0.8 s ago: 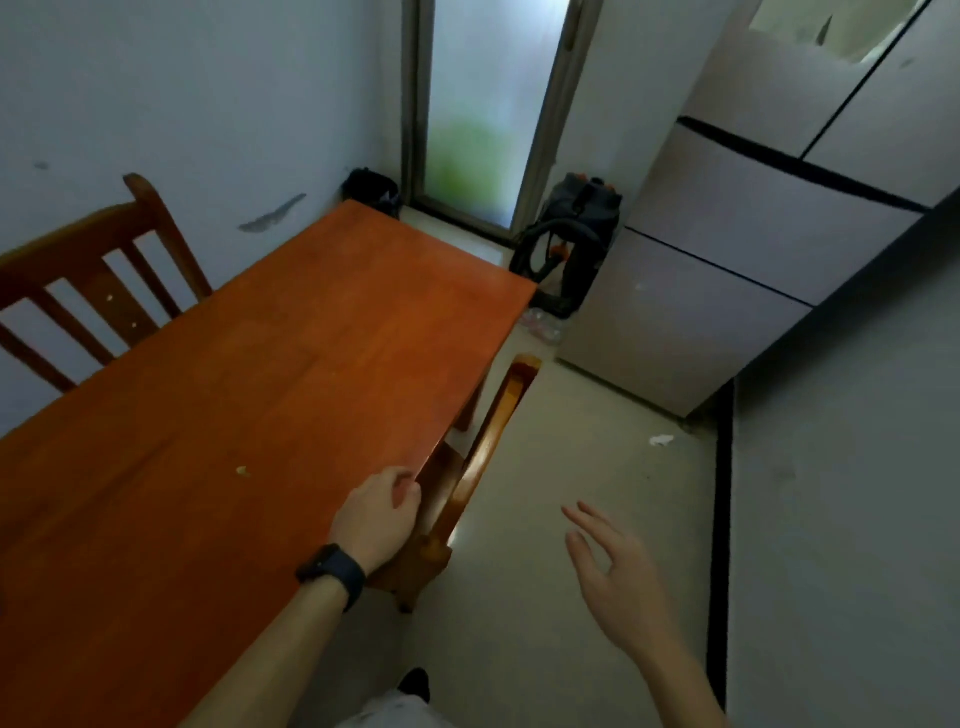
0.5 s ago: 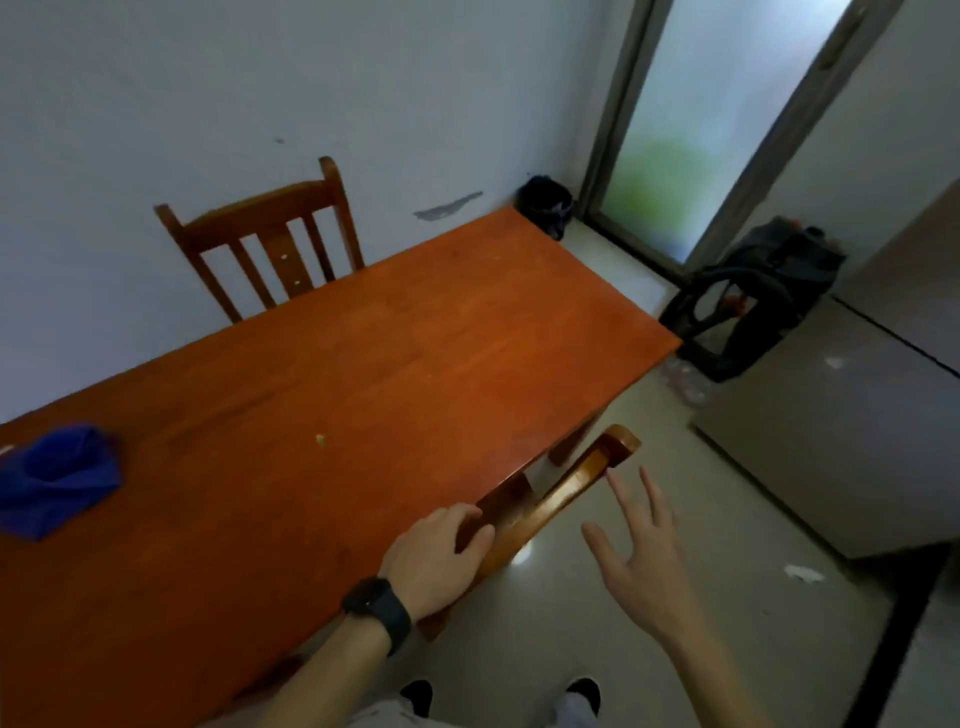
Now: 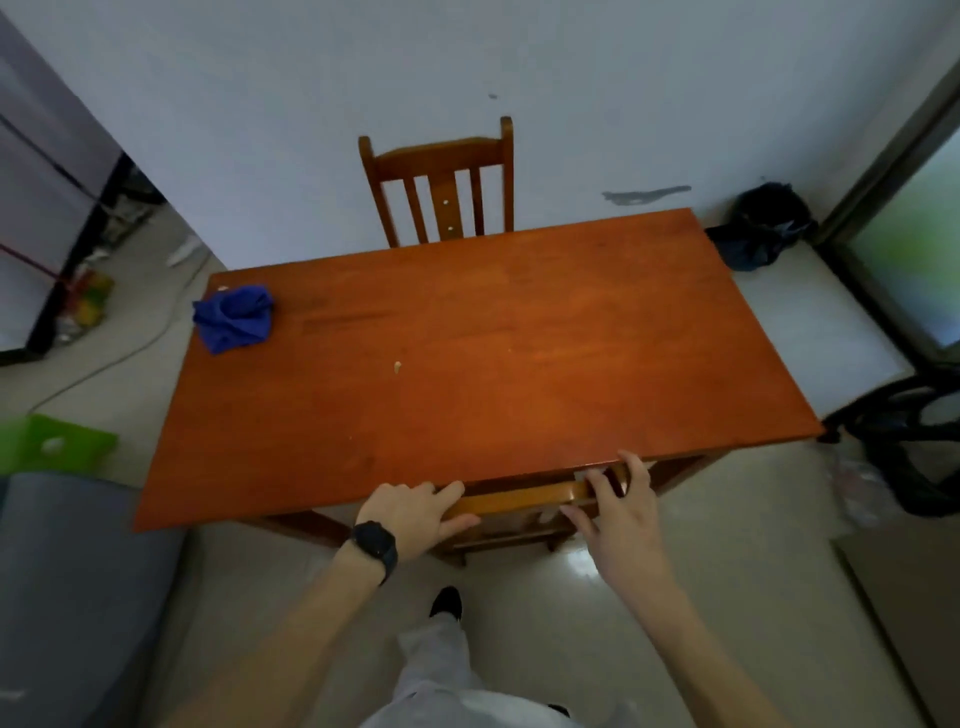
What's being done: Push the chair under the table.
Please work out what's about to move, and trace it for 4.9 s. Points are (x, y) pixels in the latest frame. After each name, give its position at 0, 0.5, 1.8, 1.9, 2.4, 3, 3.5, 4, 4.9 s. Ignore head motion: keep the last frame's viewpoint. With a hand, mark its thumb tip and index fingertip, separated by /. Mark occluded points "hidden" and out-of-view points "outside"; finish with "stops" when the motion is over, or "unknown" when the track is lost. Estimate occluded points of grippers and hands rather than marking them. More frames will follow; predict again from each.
wooden slat-back chair: (507, 507) (496, 502) hidden hidden hidden (494, 524) stops
left hand: (476, 515)/(459, 480) (517, 443)/(489, 458) (848, 247)/(830, 244) (812, 233)/(797, 231) (695, 162)/(680, 168) (595, 114)/(579, 127) (476, 94)/(464, 134) (459, 138)/(448, 154) (423, 145)/(417, 168)
right hand: (565, 513)/(585, 485) (594, 500)/(588, 457) outside (955, 192)/(930, 183) (781, 110)/(761, 110) (596, 50)/(576, 63) (434, 78)/(406, 100) (431, 152)/(430, 157) (417, 142)/(411, 163)

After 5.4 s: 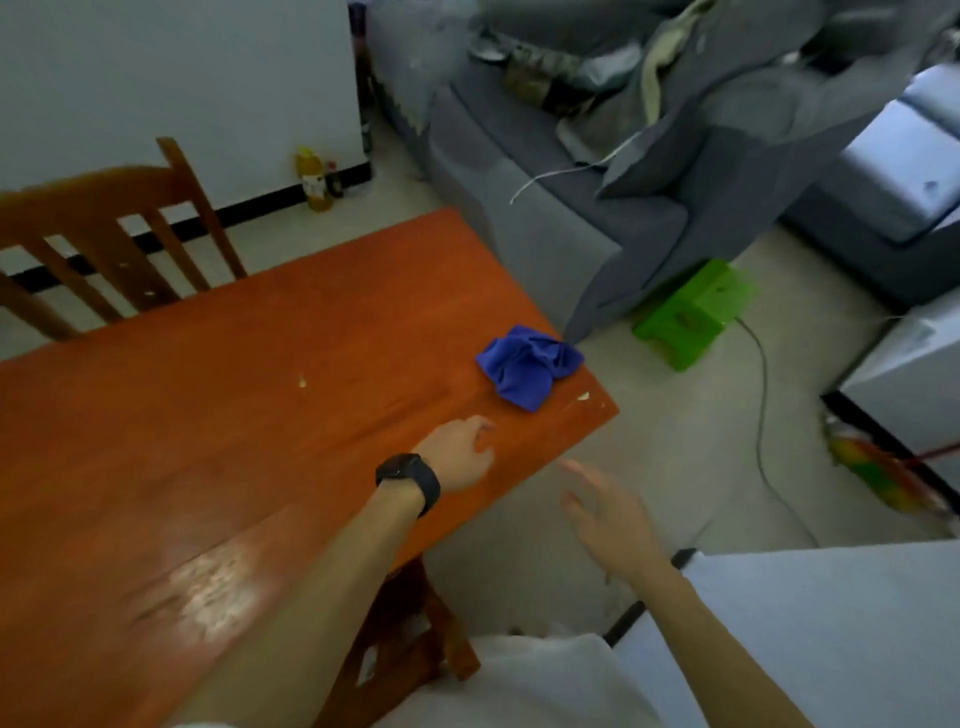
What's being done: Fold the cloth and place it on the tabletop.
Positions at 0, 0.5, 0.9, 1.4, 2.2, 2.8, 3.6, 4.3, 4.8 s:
blue cloth: (526, 365) (532, 360) (518, 370) (531, 288) (553, 369) (529, 400) (530, 407) (548, 413) (564, 397)
left hand: (492, 447)/(492, 421) (518, 378)/(495, 361) (513, 356)/(513, 360) (493, 268)/(490, 267) (499, 315)/(489, 326) (541, 431)/(533, 427) (516, 407)/(491, 391) (586, 466)/(571, 451) (587, 395)/(555, 396)
right hand: (566, 495)/(560, 457) (548, 369)/(547, 342) (540, 355)/(533, 350) (567, 227)/(560, 225) (562, 279)/(556, 285) (584, 377)/(572, 376) (538, 365)/(523, 340) (600, 385)/(578, 380) (595, 367)/(561, 368)

